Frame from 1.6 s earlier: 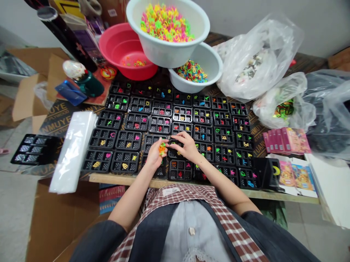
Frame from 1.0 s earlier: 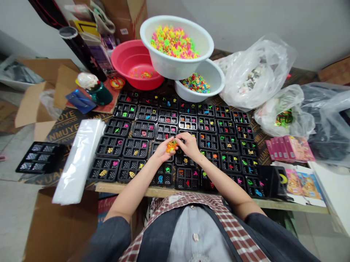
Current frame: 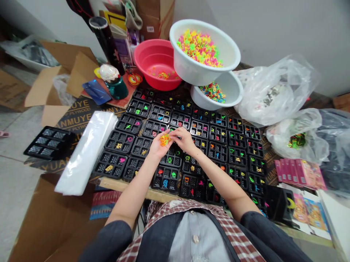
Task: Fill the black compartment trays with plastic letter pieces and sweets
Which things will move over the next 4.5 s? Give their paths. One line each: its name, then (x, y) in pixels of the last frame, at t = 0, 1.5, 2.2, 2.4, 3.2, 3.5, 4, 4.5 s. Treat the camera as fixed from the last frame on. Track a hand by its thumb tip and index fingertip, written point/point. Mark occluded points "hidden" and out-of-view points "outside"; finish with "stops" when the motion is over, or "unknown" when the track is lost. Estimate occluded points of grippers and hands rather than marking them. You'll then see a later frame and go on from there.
handful of orange and yellow plastic pieces: (165, 139) (168, 143) (165, 140) (157, 135) (156, 135) (160, 139) (156, 138) (149, 135)
left hand: (165, 133)/(169, 127) (169, 134)/(174, 131) (164, 132)/(169, 128) (155, 126)/(161, 126) (153, 125)/(158, 128) (161, 123)/(163, 132) (160, 130)/(161, 126) (148, 124)/(150, 126)
right hand: (169, 136)/(167, 137) (169, 138)/(168, 139) (172, 140)/(170, 143) (162, 160)/(163, 163) (177, 115)/(176, 117) (163, 125)/(162, 121) (163, 102)/(160, 102) (150, 107)/(149, 105)

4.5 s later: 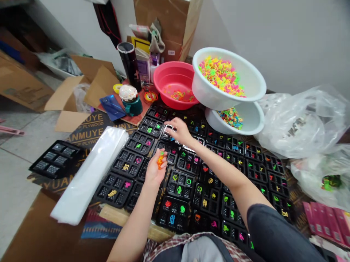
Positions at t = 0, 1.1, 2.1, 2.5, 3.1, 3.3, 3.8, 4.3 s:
handful of orange and yellow plastic pieces: (161, 159) (164, 161) (150, 160) (130, 178) (128, 187) (134, 186) (140, 189) (109, 196)
small yellow plastic piece: hidden hidden (171, 138) (161, 146) hidden hidden hidden hidden
left hand: (161, 147)/(163, 150) (160, 145)/(164, 154) (150, 148)/(152, 150) (130, 168)/(131, 160) (122, 183)/(126, 171) (129, 181)/(133, 168) (140, 179)/(143, 169) (102, 187)/(108, 184)
right hand: (165, 128)/(163, 125) (161, 159)/(159, 152) (170, 143)/(166, 139) (164, 145)/(161, 145) (147, 165)/(144, 167) (139, 189)/(136, 181) (139, 198)/(140, 201) (136, 192)/(137, 194)

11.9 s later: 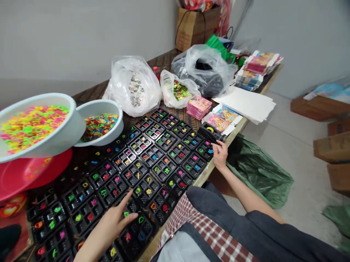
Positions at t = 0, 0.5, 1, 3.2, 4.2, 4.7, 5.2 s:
handful of green-wrapped sweets: hidden hidden hidden (183, 117) (185, 154) (191, 155) (183, 154)
left hand: (123, 203)/(120, 178) (159, 162)/(160, 146) (185, 100)/(187, 97) (188, 116)/(182, 111) (191, 152)/(184, 148) (197, 155)/(191, 149) (188, 152)/(182, 148)
right hand: (215, 146)/(211, 144) (237, 123)/(246, 120) (235, 116)/(238, 117) unknown

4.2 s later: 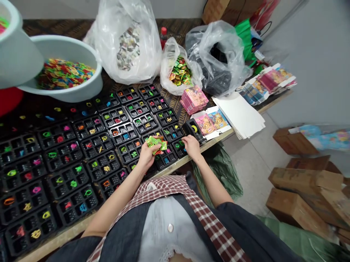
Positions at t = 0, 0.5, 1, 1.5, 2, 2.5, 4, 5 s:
handful of green-wrapped sweets: (156, 144) (161, 148) (154, 144) (140, 142) (137, 143) (140, 139) (131, 142) (141, 156)
left hand: (162, 145)/(158, 138) (167, 149)/(165, 141) (159, 143)/(156, 137) (146, 140)/(143, 135) (143, 140)/(140, 136) (146, 137)/(144, 133) (137, 139)/(133, 134) (148, 155)/(146, 149)
right hand: (183, 139)/(180, 139) (166, 140)/(166, 142) (161, 133)/(161, 133) (171, 125)/(169, 124) (162, 122)/(162, 123) (155, 117)/(155, 113) (153, 132)/(153, 135) (144, 150)/(146, 150)

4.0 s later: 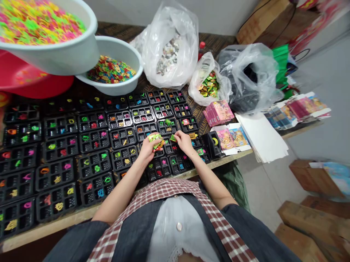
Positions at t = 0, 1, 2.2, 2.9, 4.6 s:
handful of green-wrapped sweets: (156, 141) (163, 157) (133, 158) (134, 140) (65, 152)
left hand: (163, 139)/(158, 133) (172, 157)/(168, 151) (137, 152)/(137, 149) (141, 135)/(137, 134) (68, 146)/(63, 144)
right hand: (174, 136)/(174, 138) (168, 152)/(168, 151) (155, 144)/(154, 144) (148, 127)/(147, 128) (79, 67)/(83, 56)

